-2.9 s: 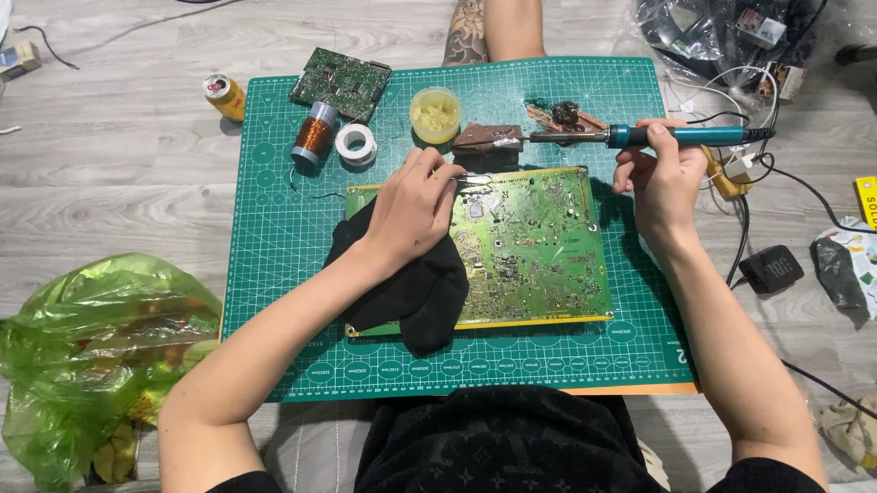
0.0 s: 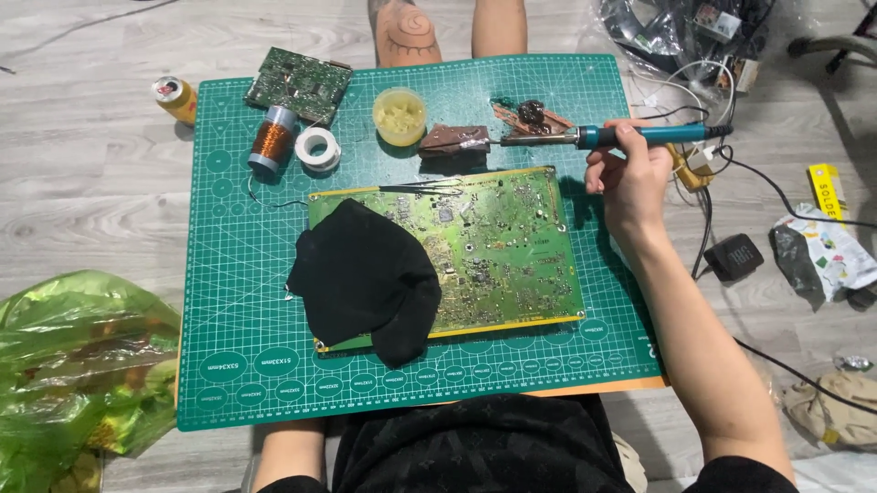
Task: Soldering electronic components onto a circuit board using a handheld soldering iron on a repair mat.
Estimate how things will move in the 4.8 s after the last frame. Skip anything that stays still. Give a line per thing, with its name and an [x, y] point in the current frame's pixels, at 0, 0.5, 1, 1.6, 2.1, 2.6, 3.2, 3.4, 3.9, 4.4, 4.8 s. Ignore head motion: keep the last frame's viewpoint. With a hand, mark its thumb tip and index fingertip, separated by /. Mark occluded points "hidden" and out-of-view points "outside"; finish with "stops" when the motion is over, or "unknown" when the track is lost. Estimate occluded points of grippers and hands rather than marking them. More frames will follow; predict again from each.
teal soldering iron: [600, 137] [590, 132] [583, 131] [583, 138] [582, 135] [581, 133] [581, 132] [578, 133] stops
right hand: [628, 123]/[610, 123] [617, 118]/[600, 119] [607, 121]/[593, 120] [607, 125]/[589, 126] [607, 122]/[589, 124] [607, 122]/[592, 122] [608, 119]/[593, 118] [605, 121]/[590, 120] [608, 120]/[593, 118] [604, 122]/[591, 117] [598, 125]/[585, 119]

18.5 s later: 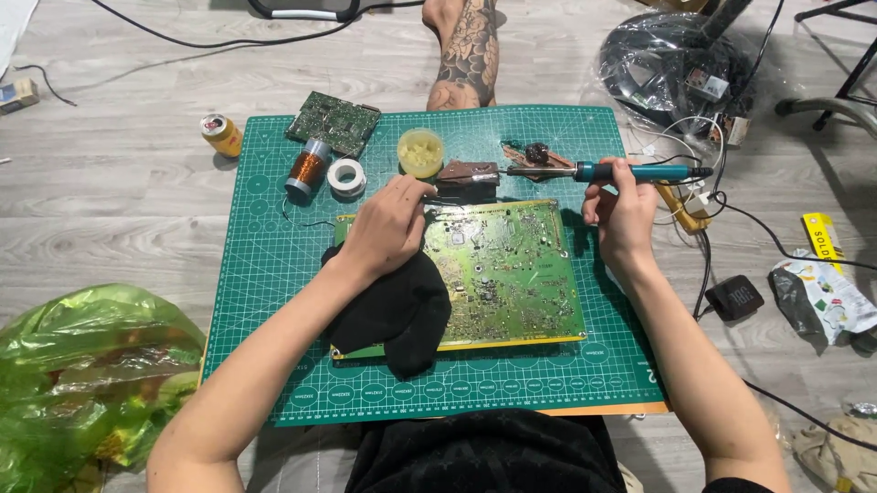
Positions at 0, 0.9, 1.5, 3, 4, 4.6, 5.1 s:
teal soldering iron: [595, 173] [585, 174] [599, 171] [578, 194] stops
right hand: [624, 162]/[605, 163] [613, 164]/[594, 165] [631, 160]/[610, 161] [601, 171]/[582, 181] stops

